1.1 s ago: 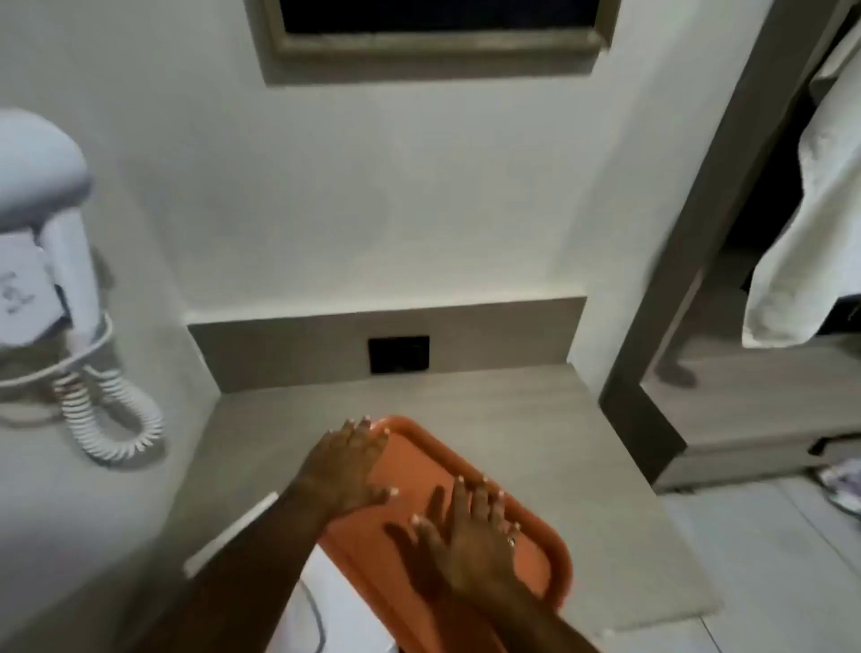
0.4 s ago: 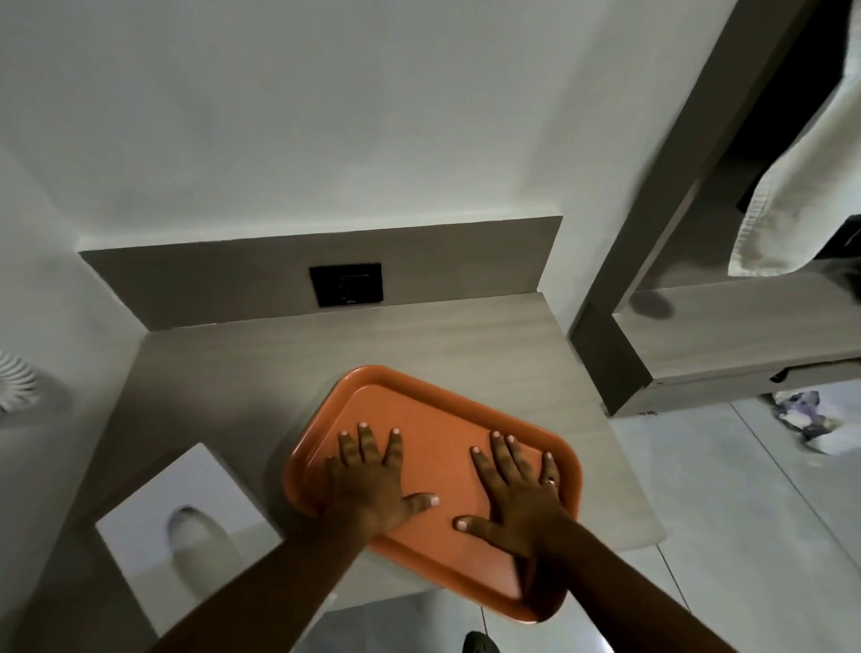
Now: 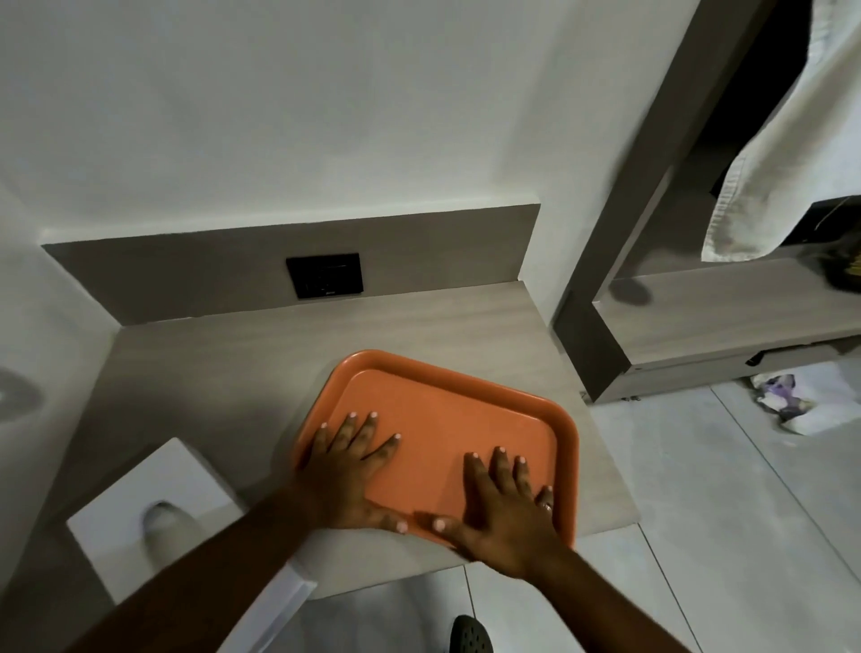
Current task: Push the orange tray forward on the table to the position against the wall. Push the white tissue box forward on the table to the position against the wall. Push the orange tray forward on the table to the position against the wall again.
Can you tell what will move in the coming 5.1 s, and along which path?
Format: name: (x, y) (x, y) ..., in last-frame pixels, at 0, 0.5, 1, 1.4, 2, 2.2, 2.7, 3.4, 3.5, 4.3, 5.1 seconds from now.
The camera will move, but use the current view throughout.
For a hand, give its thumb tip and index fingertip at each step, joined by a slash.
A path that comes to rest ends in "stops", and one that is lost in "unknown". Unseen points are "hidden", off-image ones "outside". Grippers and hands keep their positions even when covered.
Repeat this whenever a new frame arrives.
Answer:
orange tray: (437, 451) (454, 415) (461, 375) (463, 360) (444, 349) (444, 349) (444, 349) (444, 349) (444, 349) (444, 349) (466, 361)
white tissue box: (172, 536) (172, 536) (172, 536) (172, 536) (190, 563) (198, 559) (193, 494) (160, 475) (154, 474) (140, 446) (84, 460)
left hand: (401, 526)/(396, 431) (455, 493)/(412, 417) (467, 445)/(427, 380) (469, 420)/(427, 365) (289, 536)/(174, 527) (286, 537)/(191, 510) (251, 530)/(187, 485) (175, 521)/(136, 482) (154, 514)/(117, 475) (124, 489)/(86, 449) (432, 423)/(407, 373)
right hand: (435, 526)/(473, 449) (483, 494)/(490, 412) (493, 436)/(497, 371) (492, 406)/(490, 351) (170, 498)/(145, 445) (168, 504)/(134, 461) (230, 466)/(213, 397) (178, 491)/(135, 415) (160, 487)/(122, 409) (123, 469)/(121, 378) (484, 423)/(507, 368)

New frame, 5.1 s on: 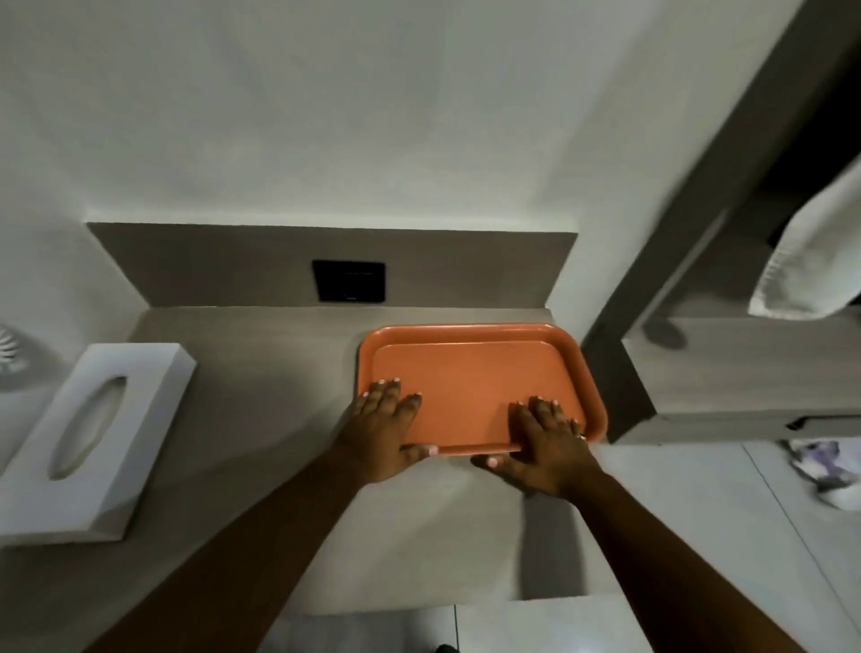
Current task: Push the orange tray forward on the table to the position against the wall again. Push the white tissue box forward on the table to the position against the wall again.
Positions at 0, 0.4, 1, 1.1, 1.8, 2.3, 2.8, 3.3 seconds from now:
orange tray: (476, 386) (475, 392) (473, 363) (469, 354) stops
white tissue box: (97, 434) (97, 434) (97, 434) (97, 434) (97, 434) (165, 417) (196, 383) (211, 347)
left hand: (432, 448)/(414, 392) (467, 475)/(440, 406) (464, 428)/(442, 369) (462, 417)/(441, 361) (306, 449)/(277, 373) (86, 551)/(71, 455) (121, 477)/(109, 403) (142, 424)/(134, 356)
right hand: (487, 456)/(519, 399) (510, 461)/(525, 403) (499, 420)/(516, 371) (496, 409)/(513, 362) (323, 433)/(359, 361) (54, 537)/(113, 428) (93, 474)/(134, 386) (128, 418)/(157, 340)

